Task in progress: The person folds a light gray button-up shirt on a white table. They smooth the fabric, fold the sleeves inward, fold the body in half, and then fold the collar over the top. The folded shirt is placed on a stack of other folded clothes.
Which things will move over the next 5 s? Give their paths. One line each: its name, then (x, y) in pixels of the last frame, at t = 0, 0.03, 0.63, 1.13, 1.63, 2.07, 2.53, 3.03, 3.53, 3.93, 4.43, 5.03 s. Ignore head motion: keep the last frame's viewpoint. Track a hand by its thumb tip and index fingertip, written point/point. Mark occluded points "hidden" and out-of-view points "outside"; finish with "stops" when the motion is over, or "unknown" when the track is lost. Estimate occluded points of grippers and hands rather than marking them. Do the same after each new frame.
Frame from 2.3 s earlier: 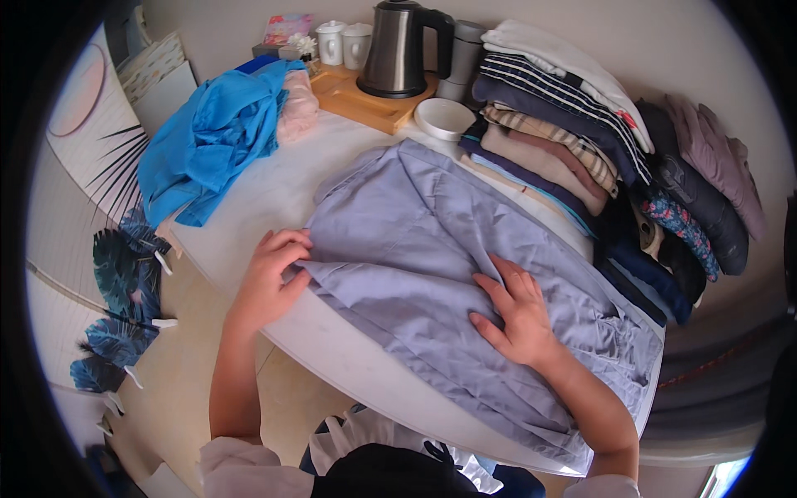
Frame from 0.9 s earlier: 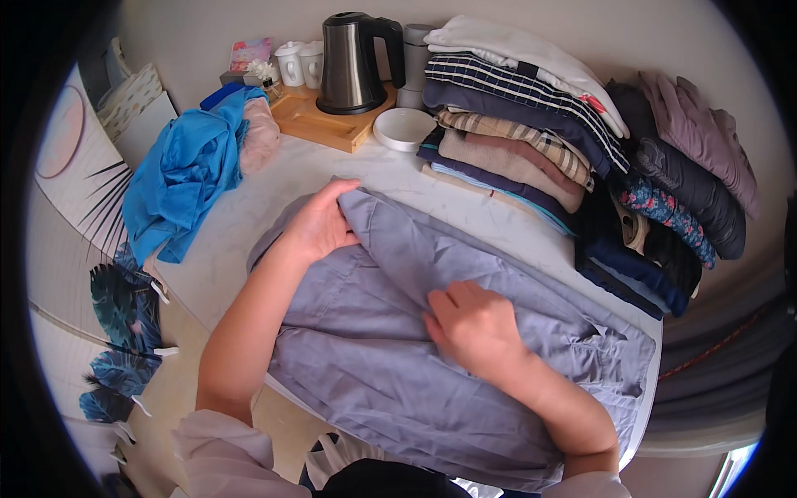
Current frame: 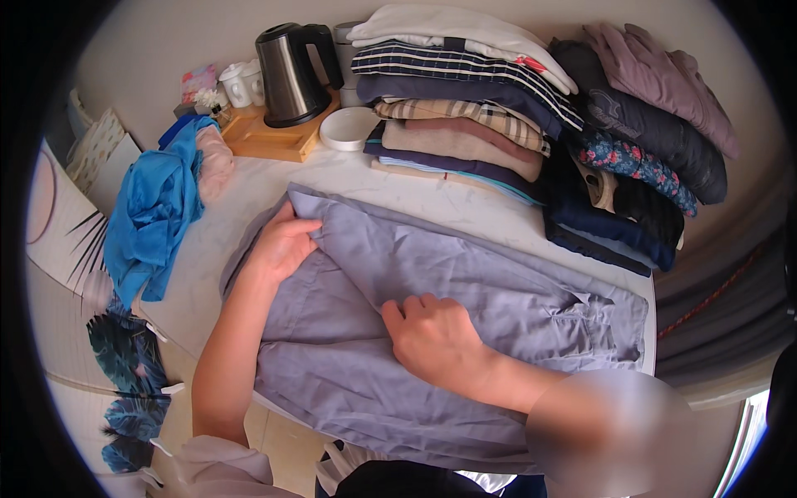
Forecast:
light gray button-up shirt: (430, 324) (428, 324) (454, 346) (485, 353) (508, 356) (489, 352) (469, 344) (449, 354) (443, 350) (443, 341) (458, 348) (492, 351)
left hand: (319, 220)/(323, 192) (317, 220)/(319, 188) (381, 295)/(398, 251) (440, 355)/(466, 323) (532, 464)/(571, 427) (493, 404)/(514, 366) (438, 468)/(470, 460) (340, 400)/(342, 368) (335, 399)/(341, 378) (357, 368)/(368, 335) (369, 432)/(386, 382) (448, 455)/(486, 419)
right hand: (408, 330)/(406, 321) (409, 332)/(406, 322) (543, 327)/(544, 289) (627, 294)/(633, 287) (637, 300)/(640, 285) (581, 432)/(597, 422) (564, 443)/(583, 434) (566, 449)/(578, 442) (588, 442)/(599, 439) (586, 413)/(594, 413) (605, 405)/(613, 412) (618, 404)/(624, 414)

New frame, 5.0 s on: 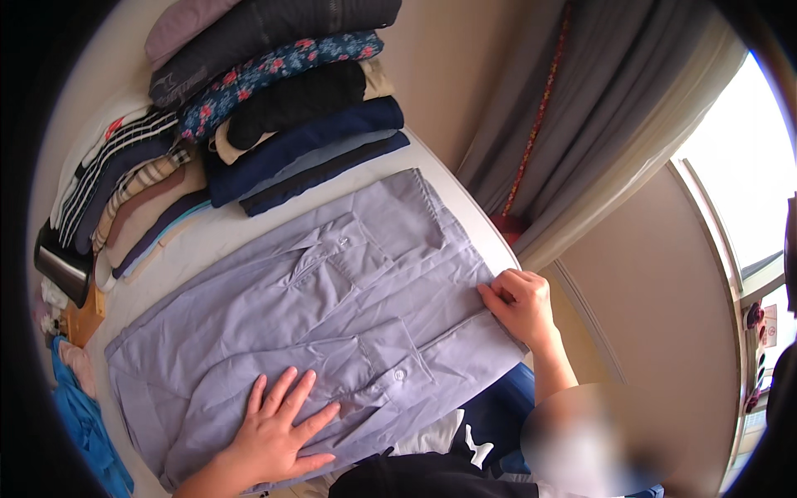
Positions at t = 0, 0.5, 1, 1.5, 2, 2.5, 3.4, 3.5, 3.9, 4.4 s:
light gray button-up shirt: (318, 336) (318, 331) (301, 345) (282, 353) (264, 359) (290, 350) (283, 355) (283, 355) (283, 355) (308, 336)
left hand: (330, 462)/(328, 412) (449, 420)/(478, 370) (492, 394)/(518, 348) (489, 377)/(502, 326) (113, 344)/(88, 341) (122, 356)/(99, 331) (116, 354)/(99, 334) (114, 348)/(96, 326) (300, 422)/(280, 374) (468, 367)/(468, 341)
right hand: (481, 289)/(498, 293) (410, 189)/(414, 167) (390, 184)/(396, 167) (401, 168)/(409, 144) (418, 175)/(428, 152) (405, 187)/(402, 164) (408, 164)/(409, 144) (386, 178)/(380, 147) (349, 217)/(345, 194) (376, 189)/(393, 160)

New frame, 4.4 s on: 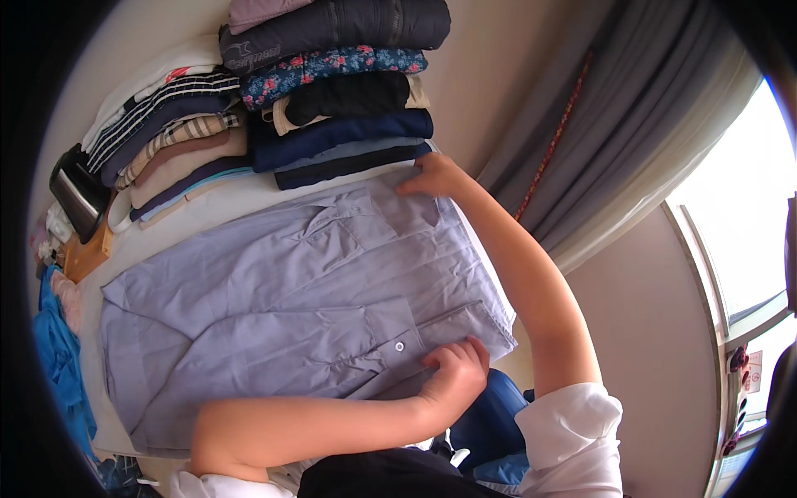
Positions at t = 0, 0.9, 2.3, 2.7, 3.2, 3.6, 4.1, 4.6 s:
light gray button-up shirt: (311, 311) (237, 346) (219, 355) (268, 318) (254, 334) (257, 357) stops
left hand: (457, 360)/(461, 334) (310, 462)/(294, 437) (207, 347)/(185, 301) (195, 331)/(186, 322) (216, 317)/(205, 273) (161, 327)/(142, 298) (137, 311)/(127, 288) (145, 326)/(128, 288)
right hand: (397, 191)/(415, 169) (224, 171)/(225, 176) (320, 332)/(283, 332) (336, 210)/(310, 205) (308, 329)/(278, 293) (287, 236)/(300, 222) (273, 224)/(277, 218) (273, 230)/(275, 217)

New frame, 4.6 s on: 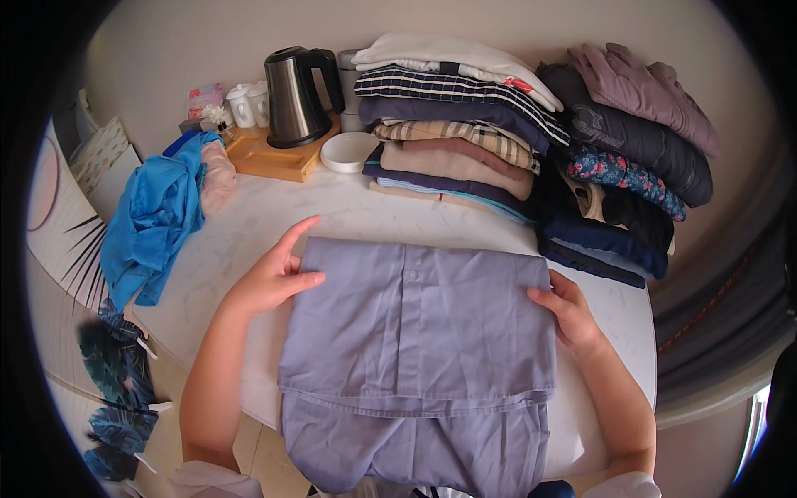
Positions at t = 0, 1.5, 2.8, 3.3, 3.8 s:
light gray button-up shirt: (417, 380) (418, 363) (424, 329) stops
left hand: (321, 280)/(322, 229) (302, 268)/(309, 224) (425, 266)/(436, 222) (407, 265)/(418, 221) (411, 257)/(403, 210)
right hand: (530, 289)/(522, 274) (525, 270)/(542, 259) (461, 286)/(457, 241) (469, 276)/(468, 229) (469, 276)/(471, 229)

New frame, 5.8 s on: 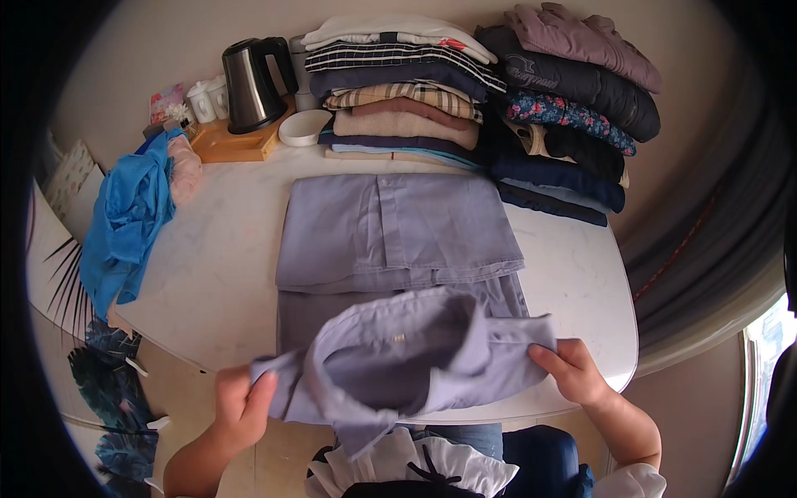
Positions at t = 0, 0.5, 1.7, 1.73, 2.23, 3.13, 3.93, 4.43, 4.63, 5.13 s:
light gray button-up shirt: (401, 305) (403, 294) (409, 291) (407, 290) (406, 289) (409, 284) (409, 292) (410, 296) stops
left hand: (272, 373)/(264, 390) (292, 334)/(268, 344) (320, 369)/(315, 317) (321, 362)/(316, 312) (330, 376)/(336, 321) (326, 388)/(335, 334) (307, 405)/(363, 394) (316, 401)/(381, 359) (323, 399)/(385, 358) (326, 399)/(392, 348)
right hand: (531, 351)/(527, 370) (522, 343)/(548, 352) (511, 354)/(515, 304) (510, 351)/(514, 300) (502, 350)/(510, 324) (501, 365)/(503, 330) (526, 407)/(516, 394) (509, 378)/(500, 363) (506, 377)/(497, 360) (519, 399)/(494, 369)

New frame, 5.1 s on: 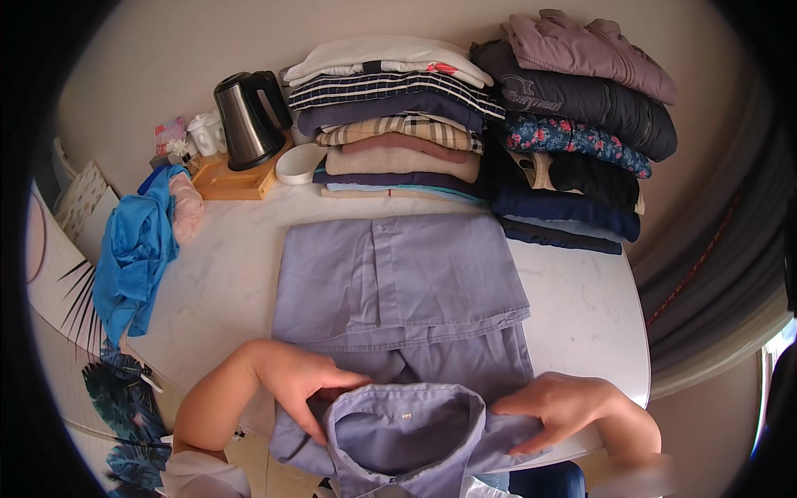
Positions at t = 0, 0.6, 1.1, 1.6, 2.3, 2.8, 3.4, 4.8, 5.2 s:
light gray button-up shirt: (405, 351) (390, 280) (397, 291) (400, 286) (402, 288) (404, 357) (407, 360) (404, 358) (412, 358)
left hand: (321, 442)/(387, 396) (270, 221)/(266, 198) (309, 290)/(310, 225) (306, 281)/(309, 230) (368, 347)/(376, 297) (350, 346)/(364, 323) (406, 356)/(397, 331) (317, 306)/(307, 277) (313, 304)/(306, 282)
right hand: (515, 447)/(491, 417) (502, 237)/(504, 199) (488, 283)/(476, 246) (499, 282)/(499, 247) (433, 341)/(425, 294) (466, 341)/(465, 312) (428, 349)/(407, 295) (501, 298)/(514, 269) (501, 324)/(511, 267)

